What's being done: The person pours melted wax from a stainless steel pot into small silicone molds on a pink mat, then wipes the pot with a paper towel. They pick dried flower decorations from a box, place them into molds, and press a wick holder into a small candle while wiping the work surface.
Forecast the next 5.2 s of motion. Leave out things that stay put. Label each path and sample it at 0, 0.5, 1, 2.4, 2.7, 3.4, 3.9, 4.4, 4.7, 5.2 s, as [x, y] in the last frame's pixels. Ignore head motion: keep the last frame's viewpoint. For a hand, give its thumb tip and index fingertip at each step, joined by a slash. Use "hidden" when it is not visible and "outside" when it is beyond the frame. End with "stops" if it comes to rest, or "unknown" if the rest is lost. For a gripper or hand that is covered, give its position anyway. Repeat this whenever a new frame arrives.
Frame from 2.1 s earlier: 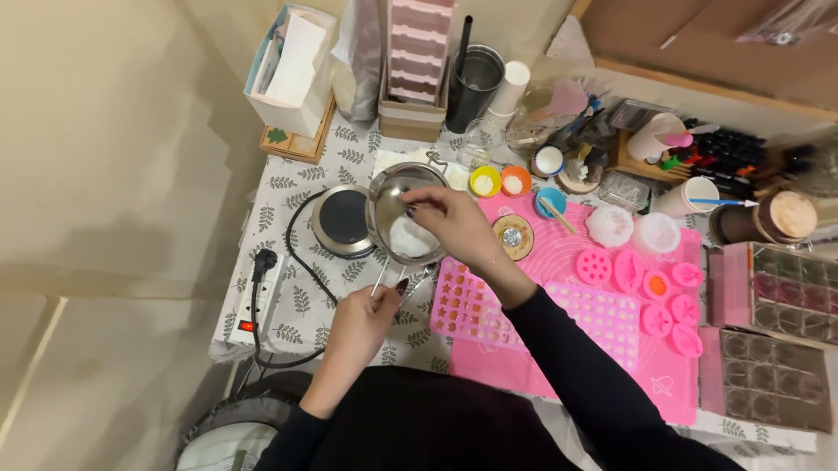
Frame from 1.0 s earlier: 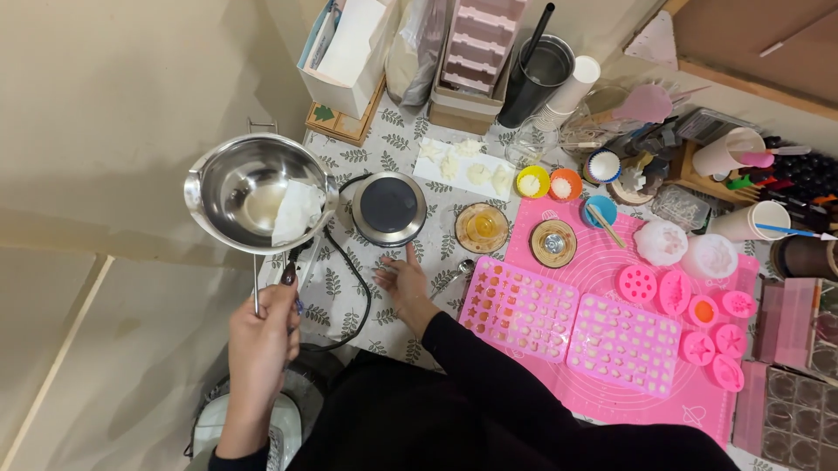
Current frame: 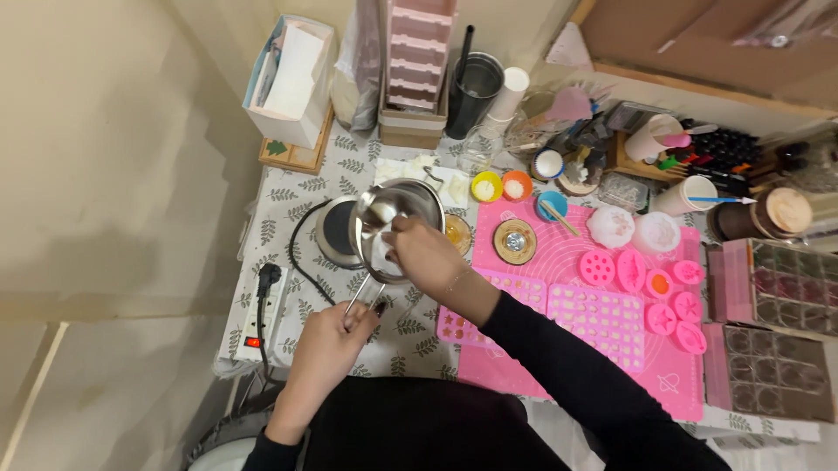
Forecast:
stainless steel melting pot: [398, 228] [414, 217] [421, 219] [410, 205] [382, 187] [375, 193] [377, 198] [384, 201] [404, 204] [405, 219]
white paper towel: [382, 250] [393, 231] [415, 223] [445, 196] [423, 233] [427, 228] [432, 208] [419, 234] [388, 251] [439, 229]
left hand: [369, 315]/[354, 333] [393, 305]/[387, 321] [400, 296]/[390, 307] [392, 294]/[384, 307] [379, 285]/[377, 302] [374, 283]/[375, 308] [377, 289]/[378, 310] [385, 293]/[386, 314] [396, 299]/[393, 313] [397, 313]/[396, 326]
right hand: [392, 256]/[391, 249] [397, 231]/[390, 236] [418, 204]/[409, 208] [454, 194]/[461, 197] [431, 215]/[429, 222] [439, 210]/[436, 214] [435, 228]/[426, 213] [424, 255]/[414, 243] [396, 253]/[389, 242] [463, 217]/[445, 206]

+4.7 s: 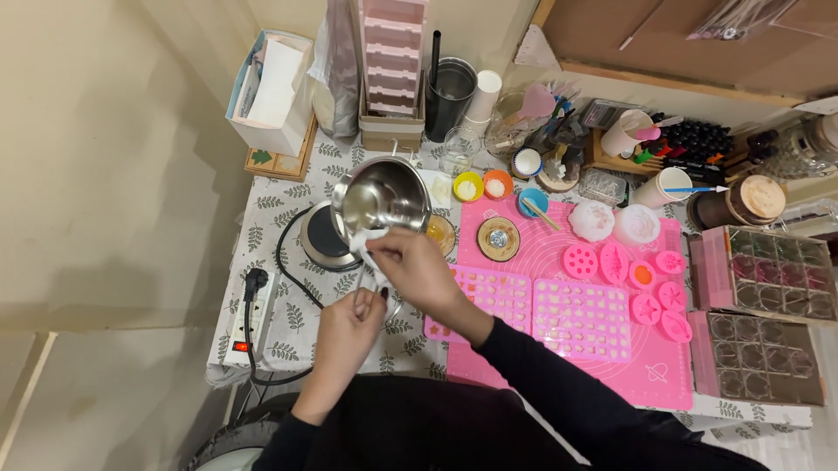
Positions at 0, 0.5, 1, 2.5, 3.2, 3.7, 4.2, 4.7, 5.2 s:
stainless steel melting pot: [384, 205] [382, 219] [382, 219] [411, 228] [395, 215] [395, 217] [410, 229] [423, 227] [417, 221]
white paper towel: [369, 251] [418, 227] [433, 236] [387, 232] [392, 202] [386, 221] [405, 211] [400, 219] [401, 247]
left hand: [381, 298]/[378, 312] [381, 311]/[381, 324] [380, 312]/[382, 324] [400, 320]/[397, 332] [386, 304]/[384, 315] [388, 300]/[380, 314] [389, 305]/[383, 317] [399, 312]/[393, 325] [395, 303]/[394, 321]
right hand: [377, 252]/[371, 242] [440, 214]/[422, 204] [443, 231]/[426, 211] [388, 244]/[391, 236] [398, 214]/[400, 212] [383, 215]/[380, 220] [425, 222]/[421, 213] [401, 233]/[403, 226] [407, 236]/[402, 234]

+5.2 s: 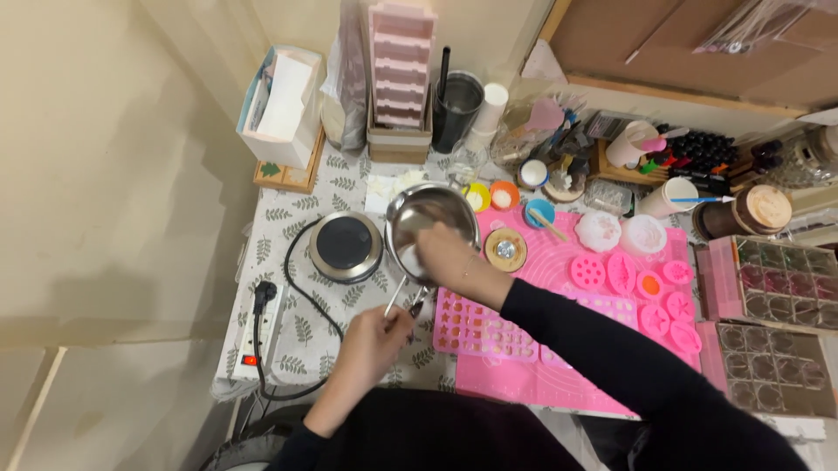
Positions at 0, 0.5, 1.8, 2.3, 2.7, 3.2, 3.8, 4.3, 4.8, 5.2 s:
stainless steel melting pot: [432, 233] [417, 223] [426, 229] [392, 218] [348, 229] [344, 235] [325, 228] stops
white paper towel: [412, 258] [398, 220] [405, 247] [390, 245] [459, 262] [471, 288] [589, 351] [660, 406] outside outside
left hand: [409, 315]/[408, 332] [400, 305]/[390, 324] [395, 307]/[384, 323] [376, 294]/[368, 311] [350, 297]/[353, 313] [344, 302]/[344, 314] [468, 285]/[477, 284] [782, 394]/[795, 358] [770, 398]/[769, 393] [782, 405]/[779, 407]
right hand: [418, 247]/[413, 245] [410, 252]/[409, 252] [416, 257]/[407, 258] [396, 246]/[383, 239] [473, 261]/[459, 249] [486, 283]/[465, 275] [609, 355]/[590, 334] [663, 415]/[654, 404] [657, 416]/[648, 414] [655, 457]/[642, 452]

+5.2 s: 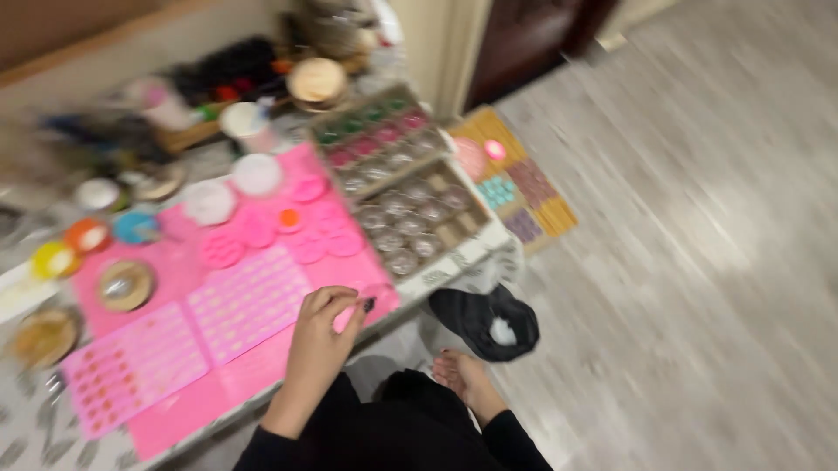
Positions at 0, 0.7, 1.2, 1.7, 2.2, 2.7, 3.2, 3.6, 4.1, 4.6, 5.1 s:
small clear pouring glass: [39, 340] [39, 340] [39, 340] [47, 334] [42, 336] [52, 325] [31, 289] [297, 213] [494, 144] [494, 121] [485, 121]
left hand: [359, 308]/[359, 311] [79, 419]/[68, 407] [15, 466]/[1, 458] [43, 443]/[33, 435] [66, 435]/[54, 426] [72, 427]/[56, 421] [89, 414]/[73, 402] [133, 337]/[115, 321] [282, 234]/[254, 213] [339, 208]/[310, 189] [343, 209]/[316, 190]
right hand: [452, 350]/[445, 351] [265, 333]/[272, 349] [33, 333]/outside [73, 337]/[29, 323] [56, 351]/[18, 324] [64, 344]/[36, 314] [40, 309]/[31, 263] [298, 225]/[312, 182] [489, 158]/[504, 123] [491, 139]/[494, 101] [475, 147]/[485, 102]

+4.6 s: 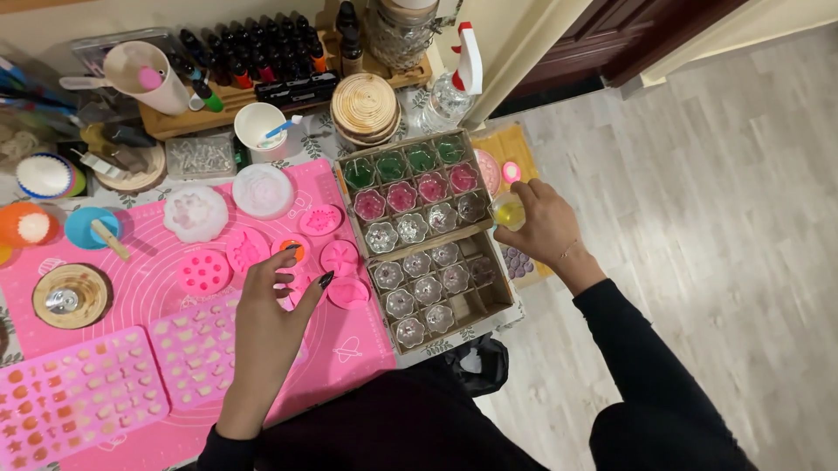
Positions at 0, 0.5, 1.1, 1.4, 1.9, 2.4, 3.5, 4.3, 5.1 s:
small clear pouring glass: [509, 211] [501, 202] [503, 202] [501, 201] [500, 202] [504, 197] [481, 201] [483, 195] [469, 195]
left hand: [321, 284]/[290, 252] [324, 283]/[297, 253] [322, 284]/[298, 256] [325, 282]/[299, 255] [330, 282]/[299, 258] [328, 283]/[299, 259] [323, 291]/[297, 266] [321, 292]/[295, 268] [317, 301]/[292, 276]
right hand: [501, 227]/[514, 187] [481, 225]/[504, 180] [481, 224]/[507, 182] [480, 225]/[507, 187] [480, 228]/[510, 187] [480, 224]/[508, 181] [473, 221]/[478, 190] [470, 222]/[478, 182] [453, 225]/[457, 179]

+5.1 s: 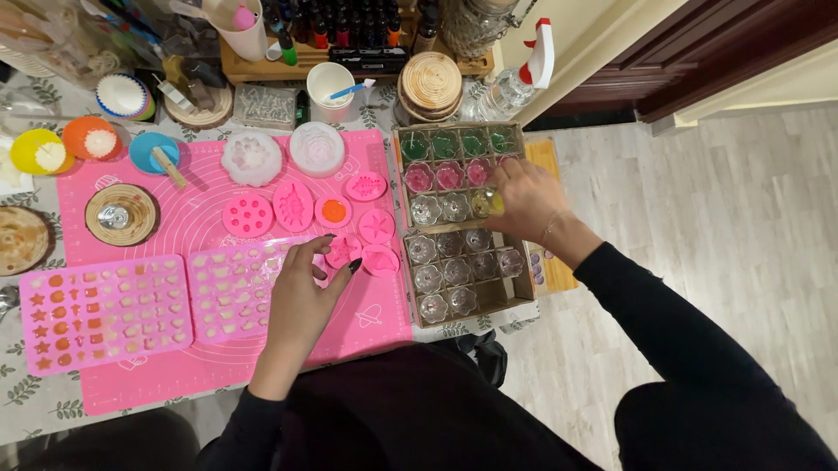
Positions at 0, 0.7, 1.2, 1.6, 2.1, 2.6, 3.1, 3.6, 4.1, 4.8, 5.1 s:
small clear pouring glass: [492, 201] [484, 202] [483, 200] [483, 200] [482, 199] [479, 198] [461, 199] [438, 198] [432, 200] [425, 199] [424, 198]
left hand: [349, 270]/[327, 240] [339, 272]/[317, 244] [339, 273]/[316, 245] [339, 274]/[315, 246] [339, 275]/[314, 247] [328, 275]/[306, 247] [349, 259]/[334, 238] [348, 260]/[334, 237] [350, 259]/[335, 237] stops
right hand: [487, 223]/[500, 179] [479, 225]/[488, 188] [476, 227]/[487, 185] [473, 226]/[488, 181] [477, 221]/[487, 182] [480, 214]/[485, 175] [459, 221]/[463, 177] [451, 221]/[446, 184] [453, 214]/[448, 190] [449, 217]/[441, 198] [445, 216]/[440, 196]

